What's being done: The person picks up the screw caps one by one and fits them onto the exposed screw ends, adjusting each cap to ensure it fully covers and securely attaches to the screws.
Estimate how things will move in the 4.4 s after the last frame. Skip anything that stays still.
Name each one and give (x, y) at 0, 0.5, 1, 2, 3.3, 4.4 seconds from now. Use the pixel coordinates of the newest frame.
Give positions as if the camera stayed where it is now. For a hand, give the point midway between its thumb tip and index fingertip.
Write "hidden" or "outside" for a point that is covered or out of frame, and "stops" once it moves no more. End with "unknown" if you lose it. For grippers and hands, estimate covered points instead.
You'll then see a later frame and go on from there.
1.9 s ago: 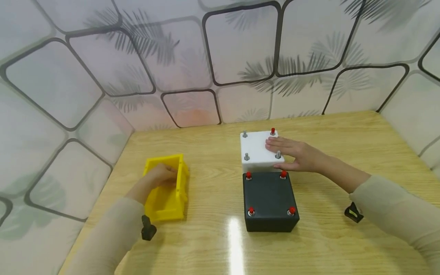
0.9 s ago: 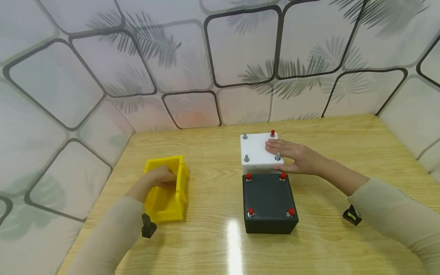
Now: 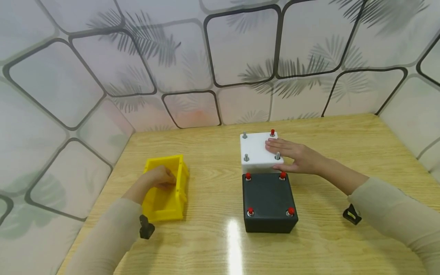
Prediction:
small red screw cap: hidden hidden (173, 186) (163, 174) (185, 159) (211, 155)
left hand: (176, 183) (176, 182) (175, 184) (164, 172) (185, 158) (212, 152)

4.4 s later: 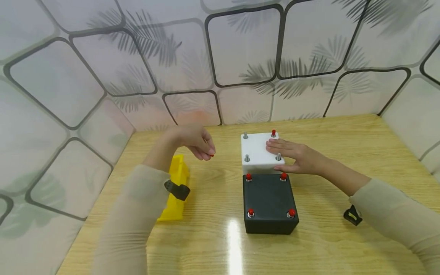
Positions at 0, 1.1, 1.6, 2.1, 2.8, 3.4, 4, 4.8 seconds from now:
small red screw cap: (212, 156) (247, 154) (261, 154) (275, 155) (280, 157) stops
left hand: (213, 153) (248, 152) (260, 152) (275, 152) (280, 153) (282, 152) (281, 155) (277, 148)

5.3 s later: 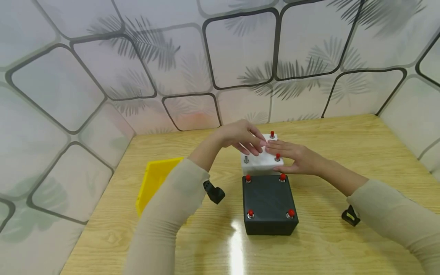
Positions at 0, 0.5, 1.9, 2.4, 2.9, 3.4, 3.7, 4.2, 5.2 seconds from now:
left hand: (264, 145) (251, 144) (216, 154) (203, 159) (187, 164) (176, 174) (176, 179) (179, 190) (183, 190)

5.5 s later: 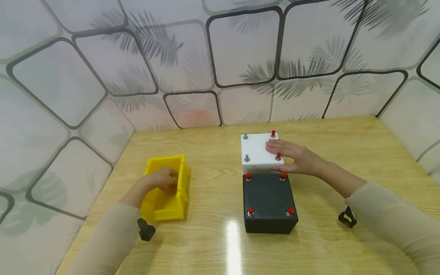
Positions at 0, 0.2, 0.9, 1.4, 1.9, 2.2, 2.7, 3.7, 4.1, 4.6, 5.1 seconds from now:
small red screw cap: hidden hidden hidden hidden (170, 185) (168, 181) (170, 176) (184, 160) (188, 154) (197, 148) (205, 144)
left hand: (181, 183) (180, 184) (179, 184) (178, 184) (173, 182) (169, 179) (170, 174) (184, 159) (189, 153) (199, 147) (205, 142)

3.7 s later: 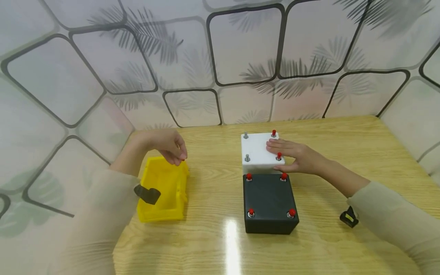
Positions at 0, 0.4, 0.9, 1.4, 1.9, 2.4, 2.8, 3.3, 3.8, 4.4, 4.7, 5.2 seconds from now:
small red screw cap: (184, 160) (188, 154) (197, 147) (204, 144) (213, 142) (226, 138) (231, 135) (239, 133) (246, 133) stops
left hand: (184, 158) (189, 152) (199, 146) (205, 142) (214, 140) (225, 136) (232, 133) (240, 132) (246, 131) (248, 130) (248, 131) (248, 134)

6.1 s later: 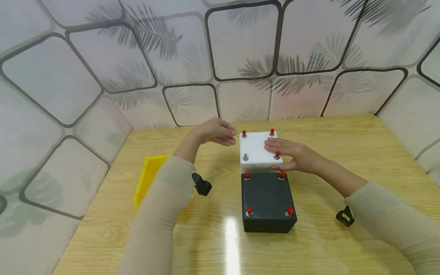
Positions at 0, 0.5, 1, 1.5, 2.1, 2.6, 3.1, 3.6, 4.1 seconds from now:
left hand: (236, 134) (229, 135) (217, 138) (203, 141) (184, 149) (174, 159) (175, 168) (180, 170) (177, 178)

